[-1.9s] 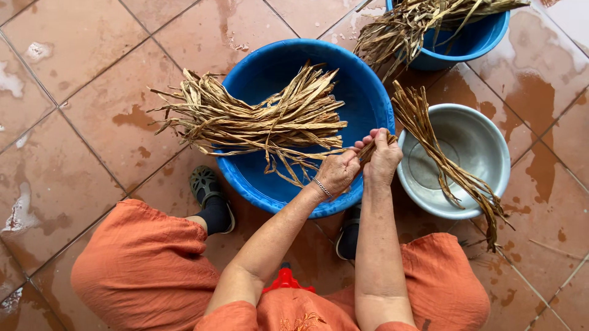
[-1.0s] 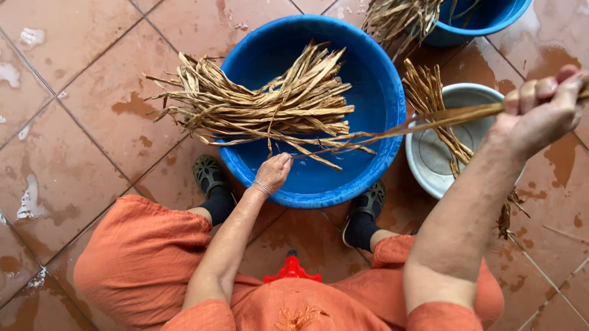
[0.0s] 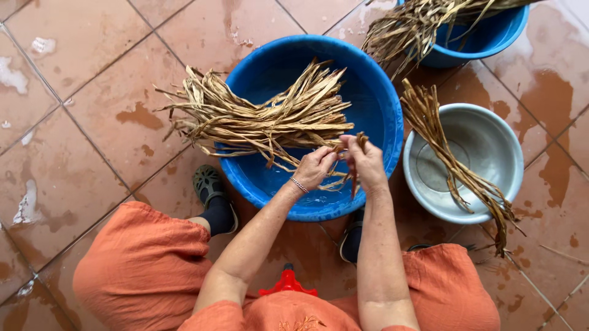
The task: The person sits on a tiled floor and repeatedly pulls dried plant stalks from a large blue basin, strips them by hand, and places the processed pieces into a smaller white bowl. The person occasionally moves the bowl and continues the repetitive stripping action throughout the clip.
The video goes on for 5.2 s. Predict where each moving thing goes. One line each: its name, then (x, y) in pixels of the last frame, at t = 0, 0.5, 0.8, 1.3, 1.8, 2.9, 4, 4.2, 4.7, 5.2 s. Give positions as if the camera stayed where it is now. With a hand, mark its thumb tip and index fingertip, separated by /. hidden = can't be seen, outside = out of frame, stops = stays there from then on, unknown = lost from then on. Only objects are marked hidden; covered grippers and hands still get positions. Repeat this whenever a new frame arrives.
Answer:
bunch of wet dried plant stalks: (353, 170) (372, 152) (375, 153) (406, 150) (435, 140) (359, 193) (346, 175) (358, 164) (392, 155) (425, 147)
left hand: (332, 156)/(334, 157) (368, 147)/(368, 148) (367, 160)/(362, 163) (347, 182)/(343, 186) (305, 183)/(305, 185) (294, 155)/(292, 155) (341, 157)/(341, 161) (346, 170)/(345, 176) (338, 188)/(336, 189) (308, 186)/(307, 186)
right hand: (355, 138)/(346, 136) (379, 135)/(364, 134) (409, 120)/(399, 123) (497, 101)/(488, 101) outside/(583, 91) (365, 150)/(363, 150) (350, 144)/(339, 145) (372, 139)/(363, 143) (475, 110)/(466, 112) (559, 108)/(551, 107)

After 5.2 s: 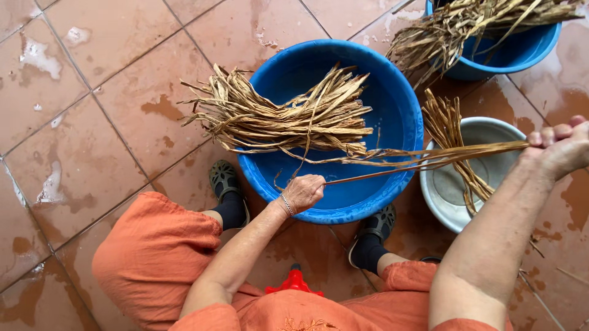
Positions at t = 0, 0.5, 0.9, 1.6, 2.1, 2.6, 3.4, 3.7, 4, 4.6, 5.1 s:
bunch of wet dried plant stalks: (442, 154) (396, 155) (351, 173) (347, 180) (344, 178) (367, 171) (447, 153) (409, 165) (367, 172) (356, 183) (359, 184)
left hand: (321, 184)/(320, 184) (304, 189)/(297, 180) (317, 138)/(311, 124) (319, 199)/(321, 189) (341, 154)/(343, 152) (351, 178)/(350, 184) (318, 185)/(317, 186) (295, 183)/(299, 175) (325, 162)/(329, 153) (328, 163)/(330, 160) (352, 164)/(355, 160)
right hand: (584, 125)/(575, 124) (462, 132)/(448, 131) (345, 157)/(347, 156) (364, 147)/(361, 144) (348, 150)/(341, 145) (405, 140)/(395, 141) outside (473, 139)/(459, 143) (378, 152)/(369, 154) (361, 154)/(354, 156) (363, 154)/(363, 150)

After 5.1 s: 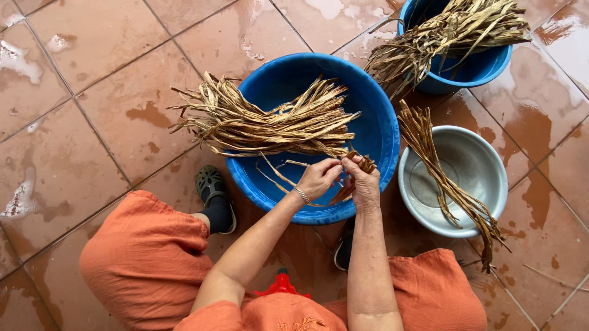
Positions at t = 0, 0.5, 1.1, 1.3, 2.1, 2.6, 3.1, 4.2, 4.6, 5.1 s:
bunch of wet dried plant stalks: (346, 187) (371, 166) (399, 159) (425, 150) (358, 164) (335, 183) (344, 181) (373, 173) (411, 164) (437, 158)
left hand: (339, 168)/(341, 164) (370, 169)/(365, 173) (344, 188)/(343, 189) (319, 187)/(318, 189) (295, 165)/(295, 157) (315, 182)/(315, 170) (327, 178)/(323, 169) (357, 186)/(354, 191) (345, 192)/(343, 193) (334, 191)/(332, 192)
right hand: (348, 158)/(348, 155) (387, 150)/(377, 153) (497, 135)/(484, 133) (538, 127)/(524, 125) (343, 150)/(339, 148) (352, 154)/(347, 153) (352, 153)/(351, 150) (414, 144)/(408, 145) (482, 141)/(479, 140) (536, 138)/(533, 135)

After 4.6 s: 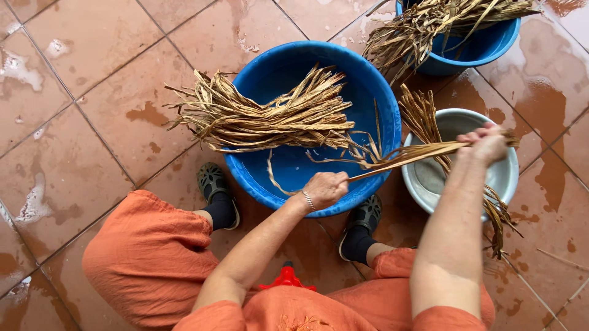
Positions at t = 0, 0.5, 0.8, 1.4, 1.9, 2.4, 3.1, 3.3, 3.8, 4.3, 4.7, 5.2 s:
bunch of wet dried plant stalks: (414, 153) (441, 145) (462, 136) (362, 134) (314, 174) (354, 137) (361, 135) (353, 118) (311, 103) (292, 90) (397, 78) (484, 177)
left hand: (347, 184)/(344, 185) (335, 183)/(333, 185) (318, 180)/(317, 180) (296, 182)/(300, 165) (303, 179)/(302, 156) (342, 152)/(341, 148) (355, 157)/(350, 110) (359, 139)/(352, 116) (300, 64)/(299, 65) (242, 45)/(240, 51) (308, 43)/(303, 41) (433, 119)/(427, 120)
right hand: (490, 126)/(486, 125) (547, 120)/(544, 117) (559, 121)/(550, 119) (396, 108)/(390, 112) (322, 154)/(321, 156) (422, 70)/(401, 83) (399, 74)/(380, 84) (363, 80)/(349, 88) (314, 145)/(314, 137) (361, 126)/(365, 121) (483, 107)/(486, 103) (559, 220)/(558, 224)

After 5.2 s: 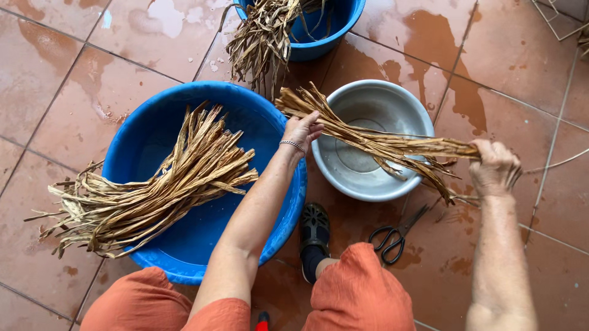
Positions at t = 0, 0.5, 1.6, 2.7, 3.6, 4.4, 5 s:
bunch of wet dried plant stalks: (387, 143) (364, 140) (345, 136) stops
small bunch of dried plant stalks: hidden hidden (236, 180) (291, 170) (261, 213) (257, 189) (261, 191)
left hand: (317, 111)/(314, 112) (233, 152)/(233, 146) (238, 179)/(243, 175) (254, 214)/(255, 217) (227, 213)/(226, 208) (254, 203)/(252, 199) (265, 190)/(270, 189)
right hand: (471, 146)/(473, 149) (409, 169)/(419, 149) (237, 163)/(225, 164) (354, 84)/(344, 94) (269, 188)/(268, 190) (259, 177)/(256, 174) (268, 177)/(258, 180)

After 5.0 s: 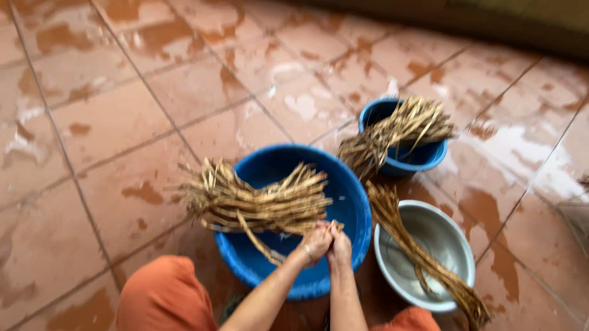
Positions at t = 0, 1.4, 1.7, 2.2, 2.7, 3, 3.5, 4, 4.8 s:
small bunch of dried plant stalks: (324, 230) (396, 235) (399, 231) (403, 238) (368, 224) (325, 224) (307, 249) (333, 221) (364, 222)
left hand: (332, 229)/(332, 232) (373, 250)/(368, 252) (354, 245)/(349, 248) (314, 250)/(310, 254) (270, 232)/(269, 233) (272, 234)/(273, 228) (293, 223)/(297, 210) (325, 211)/(321, 204) (352, 228)/(345, 230)
right hand: (334, 223)/(325, 221) (461, 208)/(457, 202) (481, 202)/(478, 196) (519, 207)/(517, 203) (448, 192)/(440, 191) (355, 197)/(356, 198) (322, 220)/(323, 220) (341, 195)/(338, 195) (387, 194)/(384, 195)

